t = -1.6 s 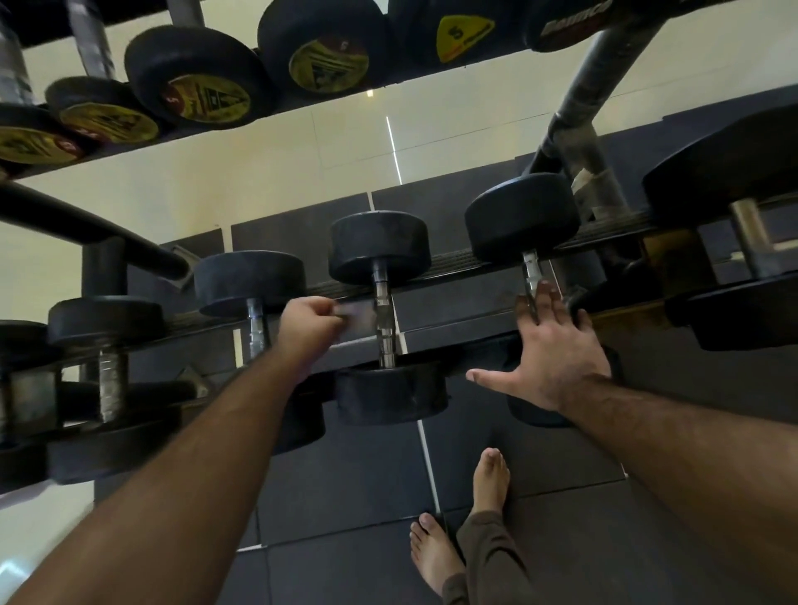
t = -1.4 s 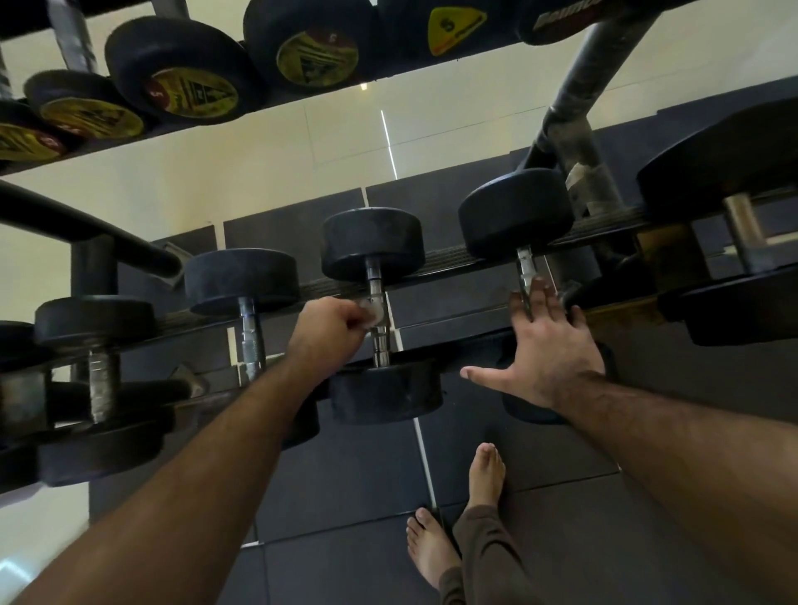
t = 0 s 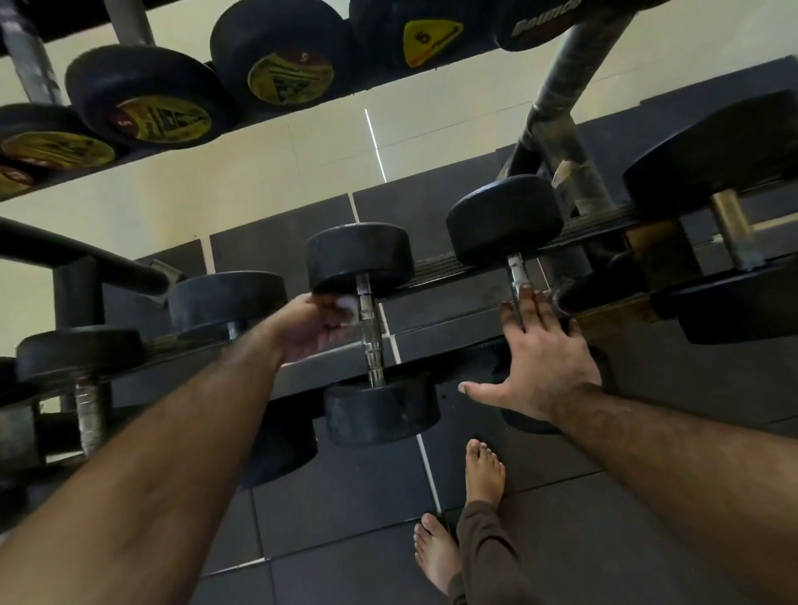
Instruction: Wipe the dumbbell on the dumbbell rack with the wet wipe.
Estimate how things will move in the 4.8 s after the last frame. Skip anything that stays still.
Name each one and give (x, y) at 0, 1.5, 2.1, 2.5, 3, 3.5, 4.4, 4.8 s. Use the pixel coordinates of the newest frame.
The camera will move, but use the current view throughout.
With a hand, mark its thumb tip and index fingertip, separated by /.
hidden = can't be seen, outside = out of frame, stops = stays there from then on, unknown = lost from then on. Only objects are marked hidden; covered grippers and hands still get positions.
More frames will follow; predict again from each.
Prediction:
small white wet wipe: (347, 309) (427, 318) (566, 285) (555, 275) (529, 278) (526, 276) (521, 271) (494, 284)
left hand: (346, 328)/(357, 315) (421, 320)/(428, 318) (568, 301)/(560, 283) (544, 290)/(542, 286) (515, 313)/(527, 288) (528, 324)/(536, 319) (520, 280)/(524, 274) (490, 287)/(497, 277)
right hand: (458, 380)/(507, 294) (486, 388)/(506, 306) (734, 283)/(748, 219) (730, 283)/(732, 224) (734, 277)/(730, 219) stops

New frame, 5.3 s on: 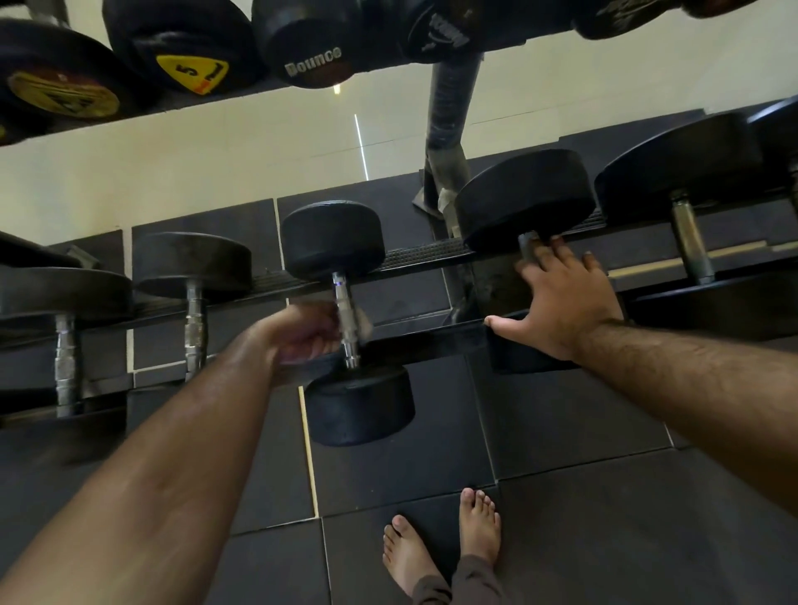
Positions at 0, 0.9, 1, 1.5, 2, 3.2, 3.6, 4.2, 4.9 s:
small white wet wipe: (357, 323) (318, 300) (330, 285) (358, 282) (389, 310) (576, 283) (567, 274) (558, 282) (548, 292)
left hand: (336, 338)/(361, 323) (307, 316)/(320, 303) (319, 295)/(332, 290) (331, 308)/(342, 304) (385, 309)/(401, 296) (567, 280)/(571, 277) (558, 272)/(561, 271) (543, 293)/(552, 294) (536, 295)/(553, 297)
right hand: (480, 315)/(518, 258) (480, 314)/(520, 257) (480, 314)/(520, 259) (481, 316)/(520, 254) (486, 318)/(526, 235) (694, 256)/(714, 187) stops

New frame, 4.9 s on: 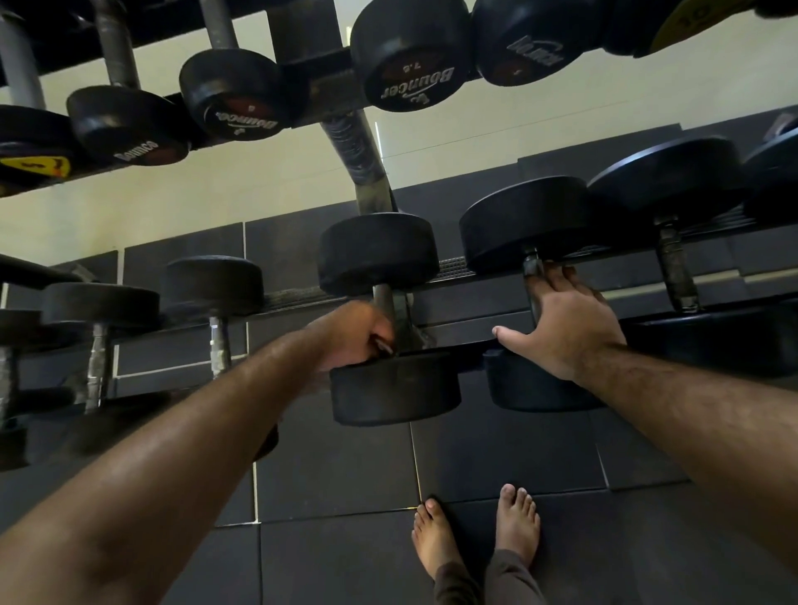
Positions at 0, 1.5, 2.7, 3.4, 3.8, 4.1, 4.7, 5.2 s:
small white wet wipe: (383, 344) hidden (501, 289) (566, 278) hidden hidden hidden (535, 314)
right hand: (485, 324)/(533, 253) (481, 326)/(535, 250) (549, 313)/(580, 278) (652, 296)/(674, 224) (650, 299)/(674, 233) (650, 299)/(676, 238) (648, 298)/(676, 239) (649, 297)/(676, 248)

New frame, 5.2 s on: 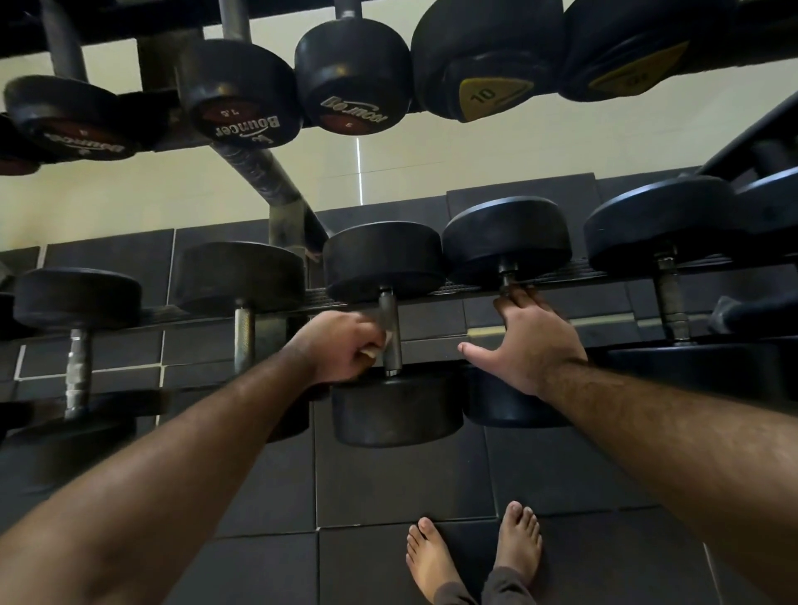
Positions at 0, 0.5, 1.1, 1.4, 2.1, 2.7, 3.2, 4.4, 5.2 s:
small white wet wipe: (373, 349) (375, 328) hidden hidden hidden hidden hidden (519, 280) (536, 327)
left hand: (370, 350)/(375, 345) (378, 335)/(381, 326) (387, 338)/(393, 328) (378, 329)/(389, 317) (391, 337)/(396, 329) (389, 326)/(395, 319) (357, 373)/(375, 373) (523, 284)/(518, 279) (531, 323)/(536, 330)
right hand: (451, 343)/(497, 298) (450, 343)/(498, 300) (453, 342)/(499, 305) (452, 340)/(499, 303) (449, 341)/(495, 303) (447, 345)/(493, 297) (445, 358)/(496, 305) (663, 411)/(645, 308) (643, 388)/(630, 310)

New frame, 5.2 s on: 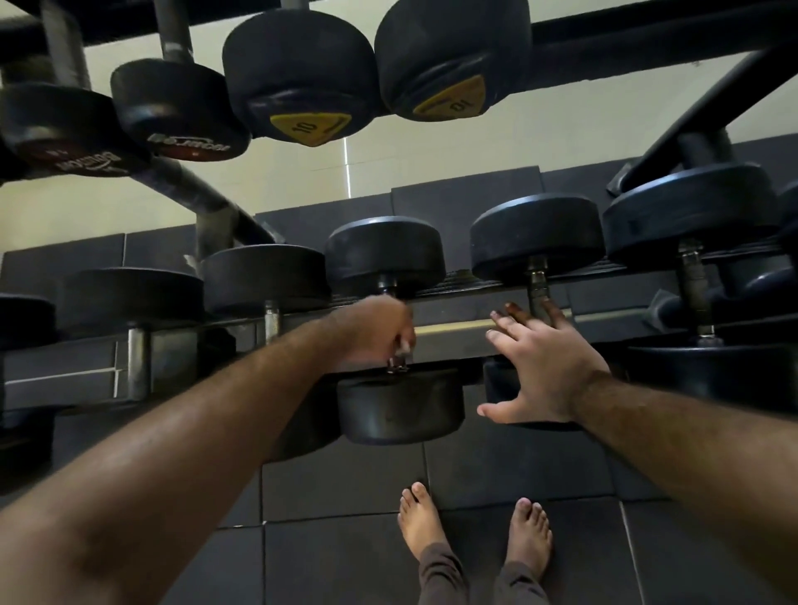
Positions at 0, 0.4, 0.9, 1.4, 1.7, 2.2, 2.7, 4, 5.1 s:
small white wet wipe: (403, 344) (402, 341) (382, 305) (378, 316) (408, 331) (361, 314) (405, 337) hidden (392, 293)
left hand: (396, 341)/(405, 347) (393, 337)/(403, 343) (377, 307)/(383, 304) (380, 320)/(383, 321) (401, 336)/(419, 336) (367, 320)/(368, 319) (389, 355)/(405, 347) (375, 362)/(390, 356) (381, 309)/(391, 305)
right hand: (476, 409)/(493, 326) (471, 404)/(490, 319) (470, 401)/(490, 317) (469, 402)/(493, 321) (469, 402)/(496, 329) (473, 399)/(498, 328) (474, 396)/(504, 345) (474, 393)/(494, 321) (471, 394)/(489, 321)

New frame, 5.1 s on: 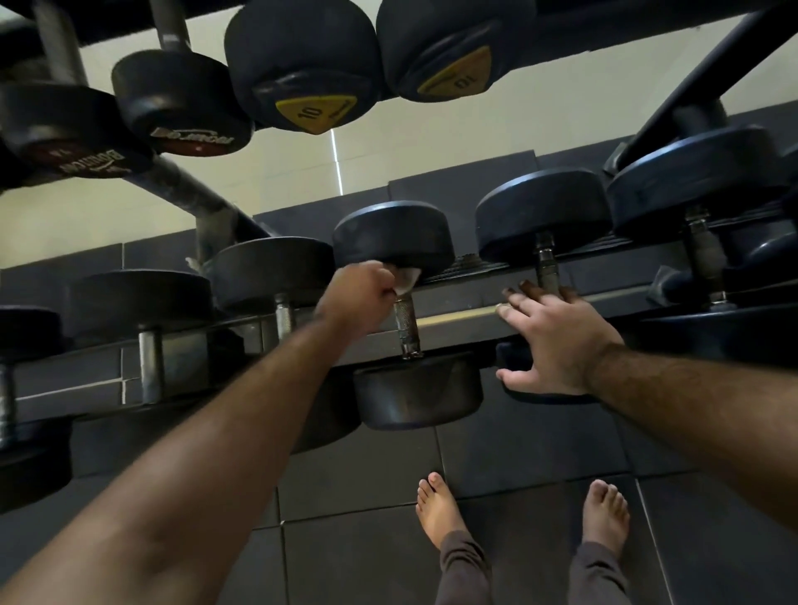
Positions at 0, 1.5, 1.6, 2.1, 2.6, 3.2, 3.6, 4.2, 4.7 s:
small white wet wipe: (403, 279) (569, 263) (575, 255) (592, 258) (613, 262) hidden hidden hidden (637, 305)
left hand: (393, 295)/(402, 292) (566, 261)/(557, 261) (576, 249)/(562, 258) (561, 286)/(554, 284) (614, 287)/(604, 252) unknown
right hand: (491, 372)/(502, 301) (698, 305)/(708, 254) (700, 305)/(706, 257) (704, 304)/(707, 269) (697, 292)/(681, 276) unknown

